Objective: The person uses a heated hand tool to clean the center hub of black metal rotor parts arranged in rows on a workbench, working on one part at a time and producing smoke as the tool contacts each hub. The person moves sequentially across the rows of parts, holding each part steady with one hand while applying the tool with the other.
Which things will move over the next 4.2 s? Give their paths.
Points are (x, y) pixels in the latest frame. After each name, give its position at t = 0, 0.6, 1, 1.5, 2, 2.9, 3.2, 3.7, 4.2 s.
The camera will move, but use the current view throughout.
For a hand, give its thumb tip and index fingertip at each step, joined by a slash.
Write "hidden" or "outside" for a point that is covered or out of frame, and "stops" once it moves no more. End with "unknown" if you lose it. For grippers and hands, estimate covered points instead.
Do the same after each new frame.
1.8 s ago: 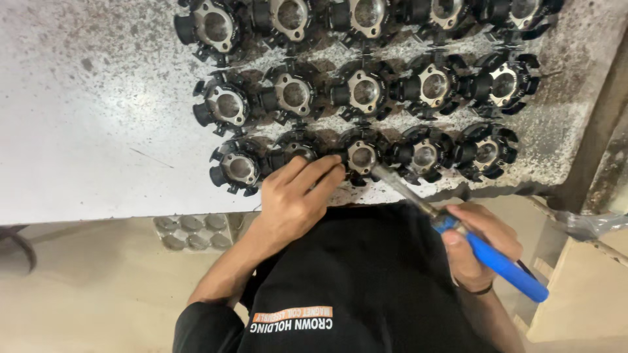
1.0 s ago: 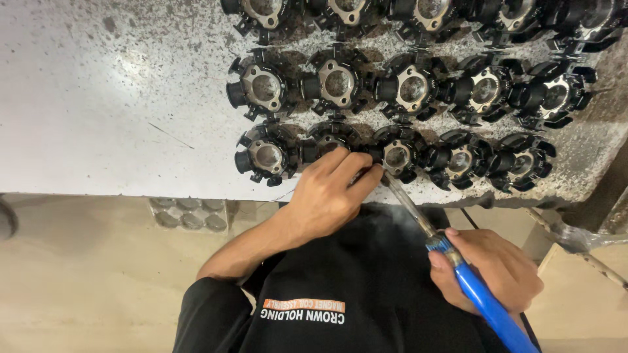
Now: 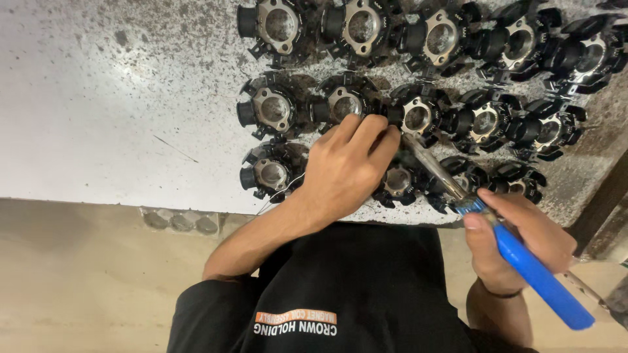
blue-handled soldering iron: (494, 227) (547, 163) (555, 153) (565, 108) (617, 43) outside outside outside outside
thin solder wire: (283, 190) (275, 194) (269, 197) (265, 204) (276, 150) (279, 152) (289, 134) (302, 110) (287, 109)
left hand: (378, 154)/(387, 129) (387, 75)/(421, 38) (405, 73)/(411, 61) (410, 76)/(429, 51) outside outside unknown
right hand: (462, 208)/(487, 190) (536, 162)/(553, 145) (537, 146)/(553, 132) (567, 115)/(575, 106) (611, 38)/(618, 24) outside outside outside outside

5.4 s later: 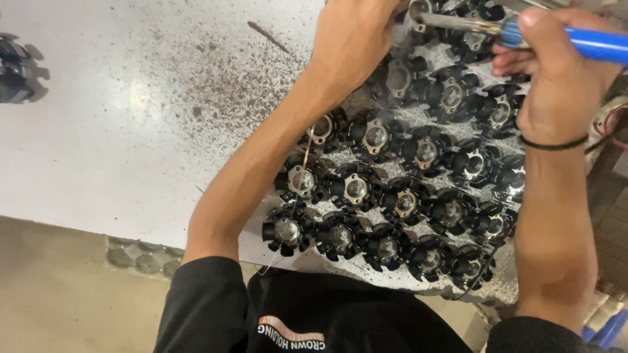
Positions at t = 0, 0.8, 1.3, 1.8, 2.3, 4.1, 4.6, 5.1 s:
blue-handled soldering iron: (530, 36) (486, 132) (504, 175) (449, 211) (459, 198) (480, 284) (471, 283) (423, 303)
right hand: (533, 28)/(522, 34) (474, 123)/(480, 115) (489, 164)/(490, 151) (434, 205)/(448, 184) (438, 179)/(449, 172) (488, 290)/(490, 269) (483, 289)/(482, 267) (413, 298)/(419, 279)

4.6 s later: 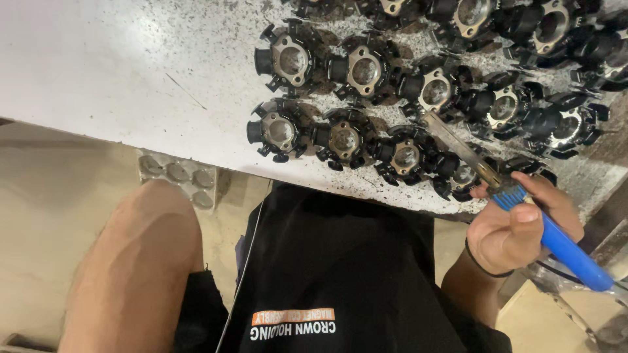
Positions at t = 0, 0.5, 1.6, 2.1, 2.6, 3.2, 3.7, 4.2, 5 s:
blue-handled soldering iron: (518, 204) (450, 227) (433, 237) (401, 219) (388, 210) (371, 225) (365, 220) (420, 153) (403, 149)
thin solder wire: hidden hidden (234, 165) hidden hidden hidden hidden (185, 142) (207, 140)
right hand: (536, 210)/(537, 186) (438, 221)/(448, 200) (415, 227)/(434, 208) (390, 224)/(402, 195) (377, 210)/(387, 181) (362, 218)/(372, 191) (352, 213)/(363, 189) (423, 164)/(437, 131) (384, 143)/(412, 108)

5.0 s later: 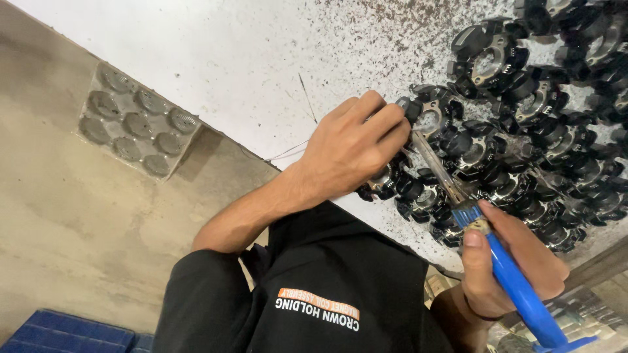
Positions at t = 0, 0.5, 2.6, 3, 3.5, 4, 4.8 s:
blue-handled soldering iron: (483, 235) (544, 220) (609, 114) (605, 104) outside (581, 151) (531, 169)
thin solder wire: (289, 151) hidden (344, 3) (315, 55) (309, 75) (276, 98) (290, 104)
left hand: (388, 147)/(400, 124) (299, 54)/(329, 52) outside outside (494, 4)/outside (427, 52)/(445, 51) (428, 69)/(449, 55)
right hand: (473, 226)/(496, 204) (546, 221)/(554, 199) (605, 112)/(623, 84) (609, 96)/(617, 73) outside (592, 149)/(589, 126) (525, 159)/(541, 139)

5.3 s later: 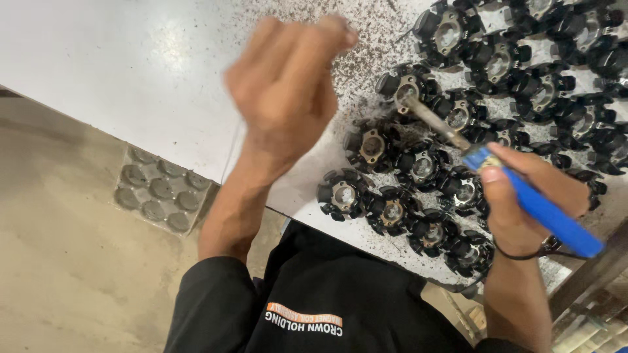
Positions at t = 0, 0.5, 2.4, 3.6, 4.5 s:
blue-handled soldering iron: (498, 173) (578, 44) hidden outside outside
thin solder wire: (234, 147) hidden hidden (415, 304) (418, 308)
right hand: (492, 163)/(503, 145) (571, 39)/(577, 21) unknown

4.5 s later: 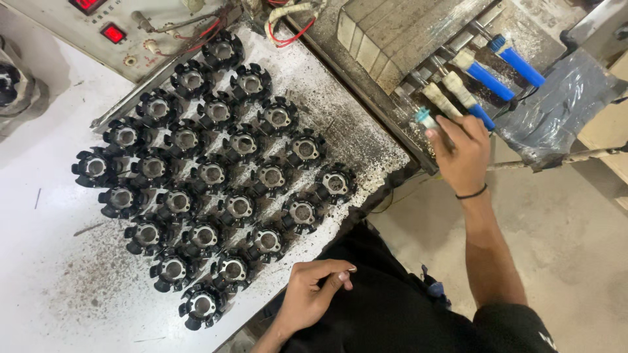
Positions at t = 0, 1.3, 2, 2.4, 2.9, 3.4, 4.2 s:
cream-handled soldering iron: (442, 102) (261, 245) (269, 278) (265, 282) (269, 284) (271, 282) (245, 270)
thin solder wire: (349, 271) (275, 275) (209, 312) (213, 311) (217, 311) (214, 312) (180, 334)
left hand: (345, 273)/(351, 269) (285, 265)/(287, 257) (214, 324)/(204, 316) (220, 330)/(209, 316) (222, 332)/(210, 314) (222, 329)/(206, 315) (187, 342)/(171, 340)
right hand: (436, 131)/(449, 123) (307, 263)/(287, 215) (300, 266)/(287, 256) (295, 268)/(282, 260) (298, 270)/(288, 261) (301, 268)/(289, 259) (279, 253)/(266, 246)

